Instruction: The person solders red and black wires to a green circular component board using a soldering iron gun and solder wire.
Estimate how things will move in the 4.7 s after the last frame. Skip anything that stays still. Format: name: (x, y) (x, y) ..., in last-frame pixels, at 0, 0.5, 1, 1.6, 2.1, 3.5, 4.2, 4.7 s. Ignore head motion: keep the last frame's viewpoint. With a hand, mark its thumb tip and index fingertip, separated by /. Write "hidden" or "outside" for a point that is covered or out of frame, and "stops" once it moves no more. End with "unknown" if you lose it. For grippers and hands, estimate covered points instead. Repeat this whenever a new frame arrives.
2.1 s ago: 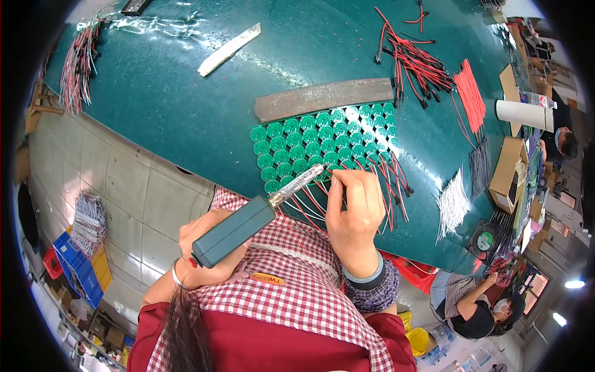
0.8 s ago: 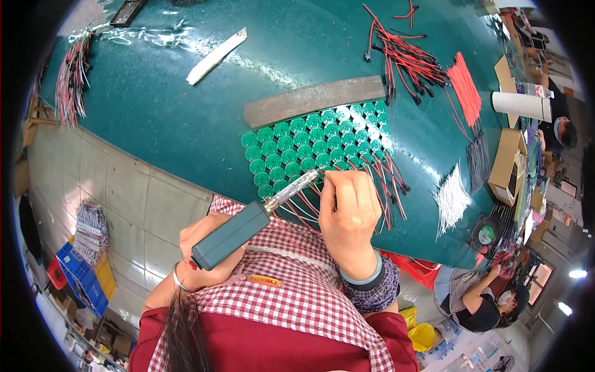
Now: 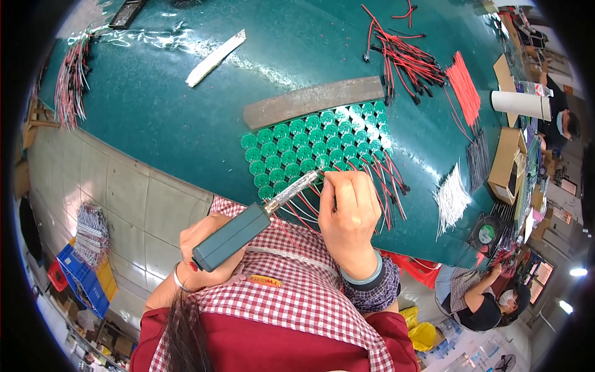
dark green soldering iron gun: (246, 226) (225, 218) (58, 67) (167, 109) (191, 150) (238, 230) (235, 233) (233, 233)
red and black connector wire: hidden hidden hidden (402, 80) (409, 86) (314, 177) (313, 178) hidden
left hand: (242, 242)/(241, 230) (231, 234)/(229, 217) (97, 68)/(89, 59) (193, 143)/(177, 110) (213, 186)/(198, 153) (233, 247)/(230, 229) (231, 250)/(227, 234) (230, 249)/(227, 233)
right hand: (328, 182)/(332, 173) (330, 179)/(330, 175) (398, 139)/(404, 132) (410, 98)/(416, 95) (399, 105)/(405, 103) (318, 185)/(318, 177) (317, 185)/(317, 177) unknown

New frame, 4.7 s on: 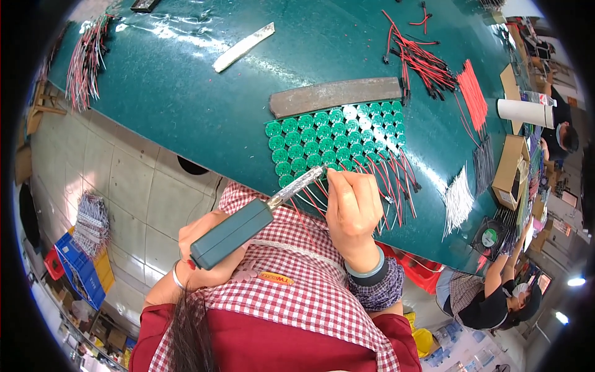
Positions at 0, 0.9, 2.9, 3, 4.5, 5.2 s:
dark green soldering iron gun: (247, 223) (232, 216) (242, 223) (242, 223) (237, 225) (244, 222)
red and black connector wire: hidden (403, 86) (321, 175) stops

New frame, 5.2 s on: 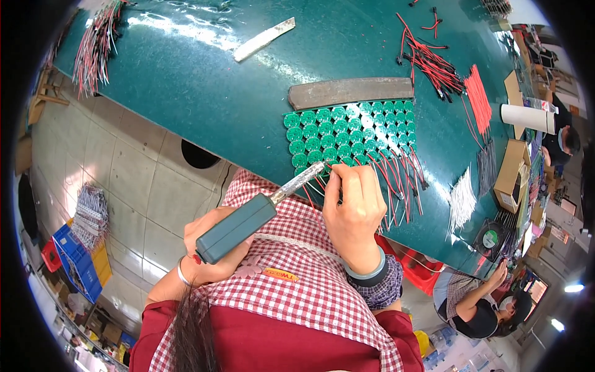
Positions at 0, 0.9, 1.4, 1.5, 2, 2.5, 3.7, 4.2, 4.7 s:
dark green soldering iron gun: (251, 216) (234, 215) (232, 207) (231, 206) (227, 208) (232, 213) (242, 221) (246, 223) (232, 225)
red and black connector wire: hidden hidden (432, 88) (433, 101) (424, 114) (333, 165) (321, 169) stops
left hand: (247, 234)/(246, 218) (241, 236)/(240, 218) (239, 227)/(238, 211) (238, 228)/(237, 211) (234, 228)/(233, 211) (238, 236)/(233, 218) (241, 239)/(236, 220) (243, 240)/(239, 222) (238, 242)/(232, 229)
right hand: (337, 174)/(339, 167) (334, 176)/(336, 168) (437, 101)/(441, 99) (441, 119)/(445, 117) (423, 117)/(428, 115) (342, 174)/(342, 159) (327, 180)/(326, 169) stops

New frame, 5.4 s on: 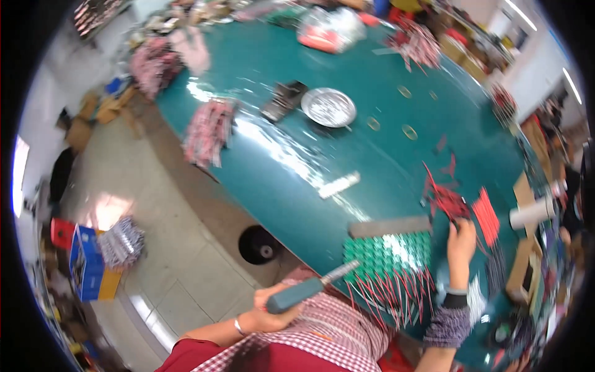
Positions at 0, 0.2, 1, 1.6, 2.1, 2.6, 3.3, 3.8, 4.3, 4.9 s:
dark green soldering iron gun: (305, 290) (306, 291) (275, 284) (296, 287) (274, 293) (280, 304) (278, 306) (280, 304) (285, 305) (279, 305)
red and black connector wire: (452, 217) (447, 222) (432, 241) (438, 259) (350, 276) stops
left hand: (301, 306)/(299, 293) (303, 308)/(301, 294) (277, 301)/(275, 293) (295, 308)/(293, 296) (279, 312)/(277, 302) (279, 318)/(278, 305) stops
right hand: (453, 226)/(457, 221) (450, 230)/(454, 231) (433, 244)/(438, 242) (441, 259)/(443, 258) (354, 281)/(354, 276) stops

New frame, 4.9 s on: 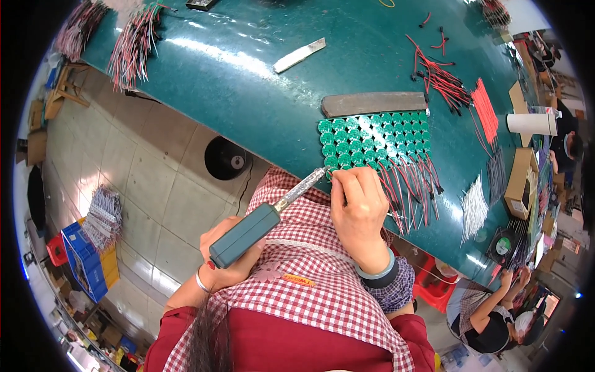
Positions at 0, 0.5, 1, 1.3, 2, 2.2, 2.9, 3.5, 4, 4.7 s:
dark green soldering iron gun: (258, 224) (239, 201) (271, 196) (324, 200) (347, 188) (353, 184) (356, 182) (356, 170) (340, 154) (370, 163)
small bunch of white wires: hidden hidden (466, 187) (466, 200) (471, 196) (470, 195) (471, 193) (473, 184) (476, 181) (422, 162)
left hand: (261, 241)/(255, 229) (251, 220)/(247, 207) (280, 219)/(273, 207) (317, 221)/(315, 202) (338, 210)/(338, 191) (342, 207)/(343, 187) (345, 206)/(347, 186) (347, 201)/(346, 183) (341, 198)/(336, 168) (363, 186)/(367, 170)
right hand: (340, 179)/(340, 175) (438, 182)/(440, 179) (467, 195)/(471, 189) (467, 202)/(469, 201) (473, 196)/(475, 195) (475, 197)/(476, 194) (477, 196)/(477, 191) (474, 185)/(475, 182) (457, 177)/(456, 177) (421, 170)/(427, 160)

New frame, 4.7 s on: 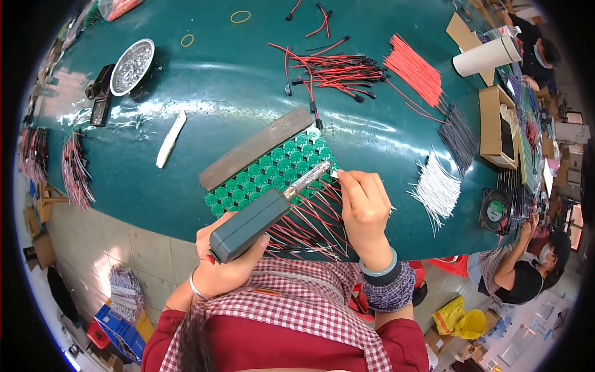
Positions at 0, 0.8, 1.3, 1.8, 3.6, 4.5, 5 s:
dark green soldering iron gun: (263, 215) (274, 212) (261, 215) (257, 219) (253, 231) (241, 234) (241, 239)
small bunch of white wires: (340, 175) (339, 174) (336, 175) (327, 181) (318, 186) (311, 192) (306, 192)
left hand: (264, 238)/(261, 224) (270, 234)/(264, 221) (261, 237)/(254, 219) (257, 240)/(250, 222) (250, 251)/(243, 236) (241, 254)/(234, 237) (240, 258)/(234, 243)
right hand: (345, 182)/(343, 172) (345, 185)/(342, 172) (344, 189)/(343, 171) (334, 190)/(332, 178) (326, 203)/(322, 184) (322, 203)/(319, 185) (317, 208)/(311, 189)

